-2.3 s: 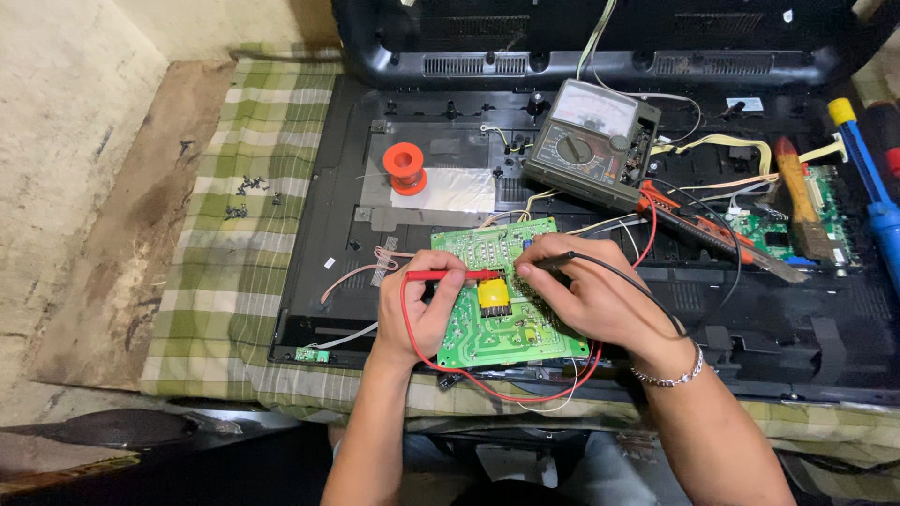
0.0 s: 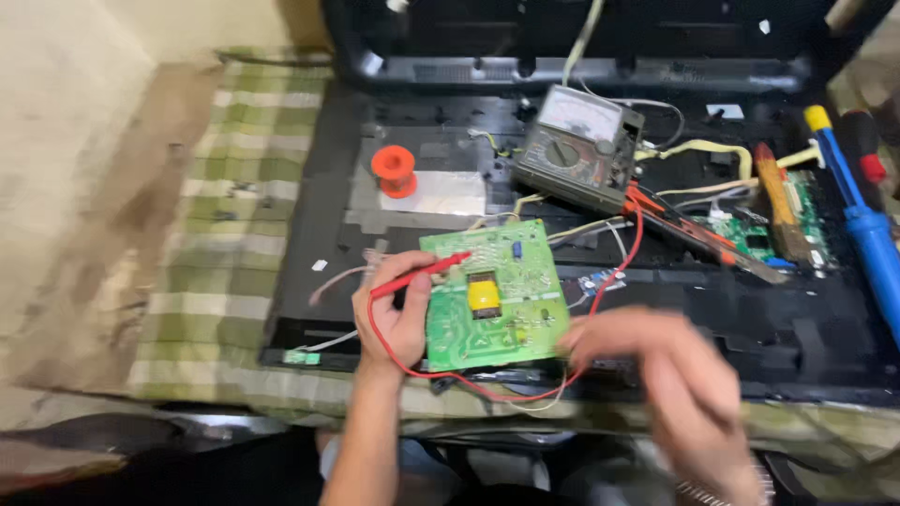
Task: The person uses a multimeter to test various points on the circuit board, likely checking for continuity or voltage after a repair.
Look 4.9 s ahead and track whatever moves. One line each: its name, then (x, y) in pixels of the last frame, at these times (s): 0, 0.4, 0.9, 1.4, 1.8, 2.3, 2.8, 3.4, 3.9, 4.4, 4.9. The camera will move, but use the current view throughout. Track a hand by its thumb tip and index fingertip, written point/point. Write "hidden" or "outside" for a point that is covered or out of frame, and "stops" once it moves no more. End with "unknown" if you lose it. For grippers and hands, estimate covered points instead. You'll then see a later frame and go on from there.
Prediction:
green and tan circuit board: (492, 295) (504, 307) (551, 286) (565, 283) stops
red multimeter probe: (422, 273) (419, 326) (558, 381) (512, 264) (528, 252) (535, 255) (536, 259) stops
black multimeter probe: hidden hidden (645, 203) (676, 227) (665, 238) (621, 236) (626, 247) (627, 250) (628, 238) (628, 239) (637, 238)
left hand: (419, 277)/(431, 266) (420, 328)/(433, 310) (565, 384)/(581, 359) (538, 263)/(535, 242) (544, 251)/(548, 227) (546, 257)/(553, 238) (551, 259)/(555, 240) (553, 260)/(558, 240) (556, 263)/(562, 242) stops
right hand: (666, 362)/(618, 357) (575, 346)/(577, 323) (619, 220)/(609, 214) (703, 182)/(626, 206) (606, 213)/(606, 211) (603, 234)/(598, 222) (599, 237)/(596, 237) (598, 240)/(599, 237) (601, 228)/(599, 221) stops

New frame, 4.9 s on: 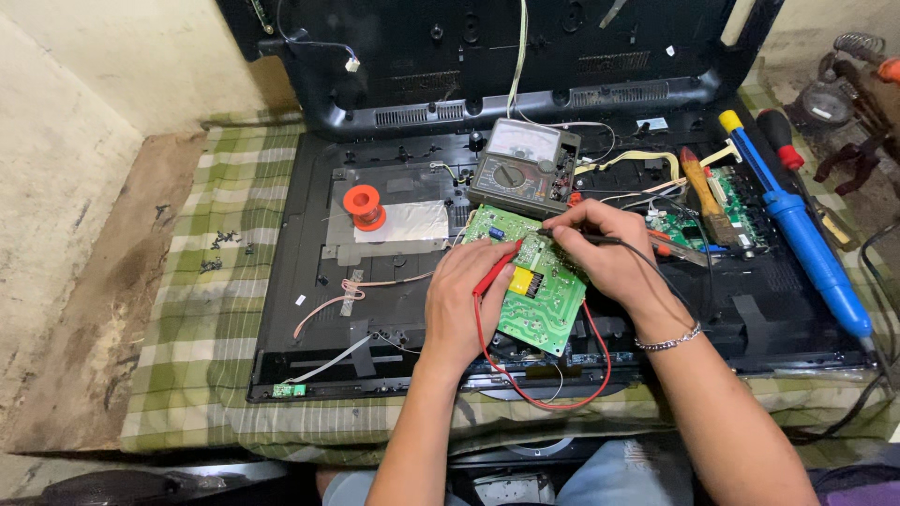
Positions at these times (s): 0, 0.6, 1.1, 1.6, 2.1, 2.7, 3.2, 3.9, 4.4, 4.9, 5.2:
black multimeter probe: (582, 238) (585, 241) (584, 244) (581, 240) (581, 240) (580, 240) (580, 240) (581, 240) (580, 240) (585, 241) (618, 180)
right hand: (555, 233)/(550, 229) (558, 234)/(554, 233) (557, 236)/(553, 236) (556, 232)/(553, 232) (556, 233)/(553, 232) (555, 234)/(551, 234) (555, 234)/(552, 234) (556, 233)/(551, 233) (557, 233)/(551, 233) (557, 235)/(554, 235) (598, 170)/(574, 161)

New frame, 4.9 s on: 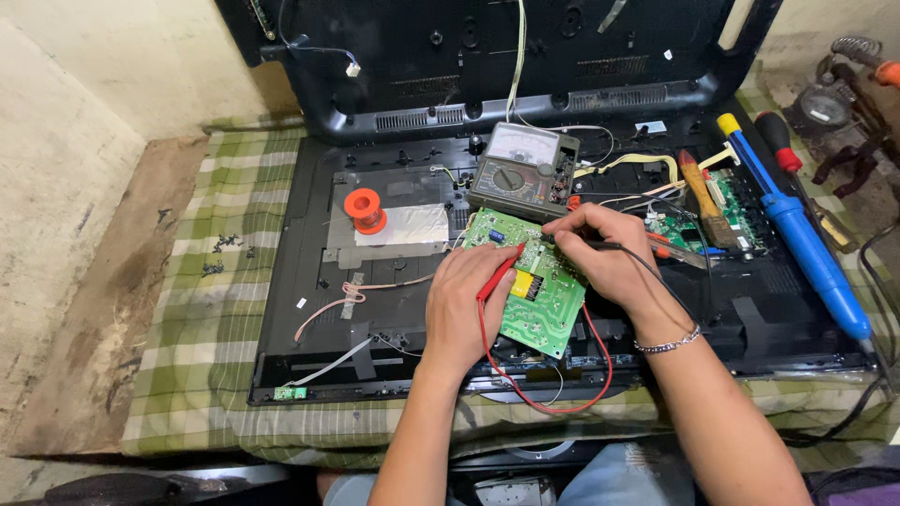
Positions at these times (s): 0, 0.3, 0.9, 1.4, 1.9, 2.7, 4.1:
green and tan circuit board: (526, 284) (526, 284) (526, 284) (526, 284) (519, 280) (483, 265) (459, 302)
red multimeter probe: (501, 271) (497, 270) (475, 262) (460, 278) (527, 362) outside outside
black multimeter probe: (585, 243) (617, 182) (514, 160) (634, 244) hidden hidden hidden
left hand: (513, 273)/(517, 253) (510, 272)/(515, 252) (481, 264)/(483, 249) (473, 278)/(474, 259) (592, 343)/(540, 297) (465, 301)/(470, 285) (442, 363)/(443, 341)
right hand: (557, 237)/(553, 237) (597, 173)/(573, 164) (499, 177)/(514, 177) (669, 279)/(621, 266) (715, 368)/(691, 359) (590, 306)/(607, 288) (577, 268)/(578, 262)

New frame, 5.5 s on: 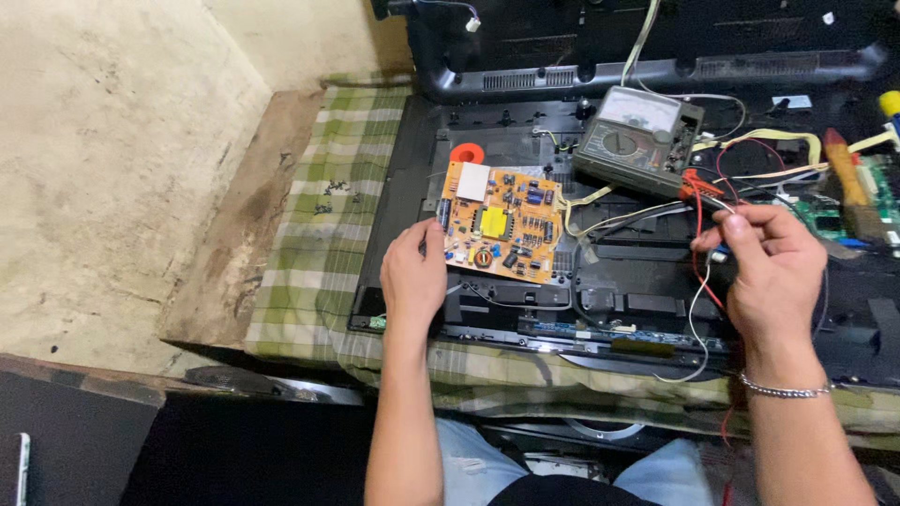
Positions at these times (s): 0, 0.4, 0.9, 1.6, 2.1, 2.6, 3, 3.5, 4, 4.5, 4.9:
small blue module with wires: (721, 253) (718, 257) (717, 259) (718, 260) (717, 261) (717, 260) (713, 272) stops
right hand: (726, 216)/(727, 217) (725, 215)/(725, 219) (725, 217)/(724, 222) (725, 217)/(724, 223) (725, 219)/(725, 222) (724, 217)/(722, 223) (706, 223)/(698, 219) (717, 219)/(704, 228) (714, 219)/(701, 229) stops

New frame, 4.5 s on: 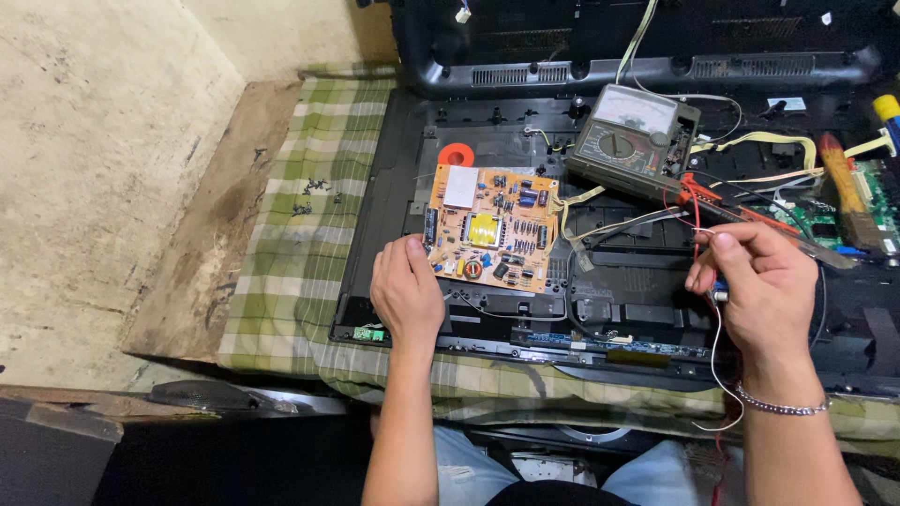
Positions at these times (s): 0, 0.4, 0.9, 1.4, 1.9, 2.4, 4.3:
green and tan circuit board: (491, 228) (491, 227) (588, 222) (597, 278) stops
small blue module with wires: (720, 290) (718, 288) (776, 284) (736, 367) (642, 425) (626, 394) (619, 420)
left hand: (410, 245)/(420, 244) (428, 239)/(423, 242) (569, 258)/(555, 240) (652, 428)/(636, 370) (579, 397)/(585, 372) (608, 341)/(615, 315) (653, 392)/(659, 382)
right hand: (717, 231)/(701, 240) (713, 232)/(698, 239) (818, 227)/(795, 231) (763, 302)/(741, 293) (647, 384)/(639, 363) (632, 333)/(629, 325) outside

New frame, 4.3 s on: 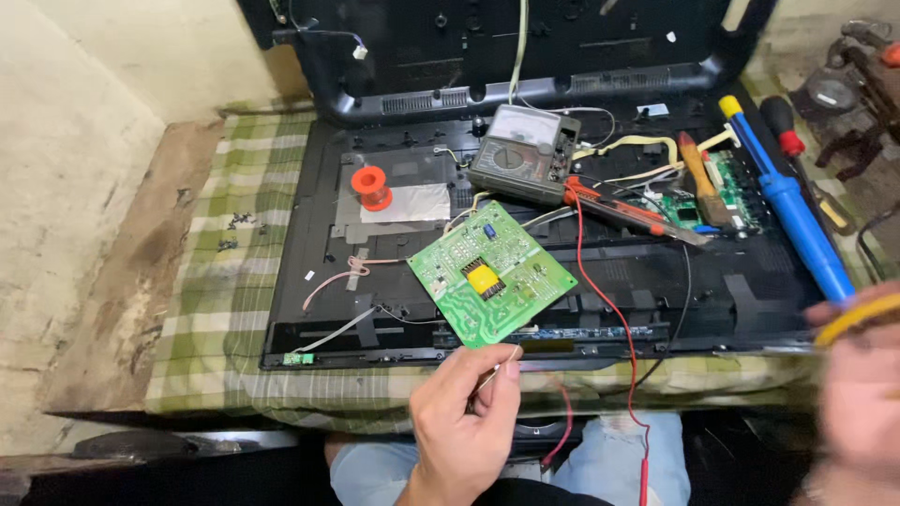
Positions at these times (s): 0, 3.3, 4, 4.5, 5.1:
small blue module with wires: (481, 394) (398, 277) stops
orange solder spool: (371, 188) (439, 342) (393, 350) (387, 340) (387, 339)
yellow-handled pliers: (858, 318) (669, 273) stops
orange soldering iron: (890, 55) hidden (532, 302) (548, 307) (547, 308)
left hand: (508, 365)/(514, 356) (478, 353)/(448, 312) (431, 346)/(385, 320) (413, 334)/(371, 312) (414, 334)/(371, 311)

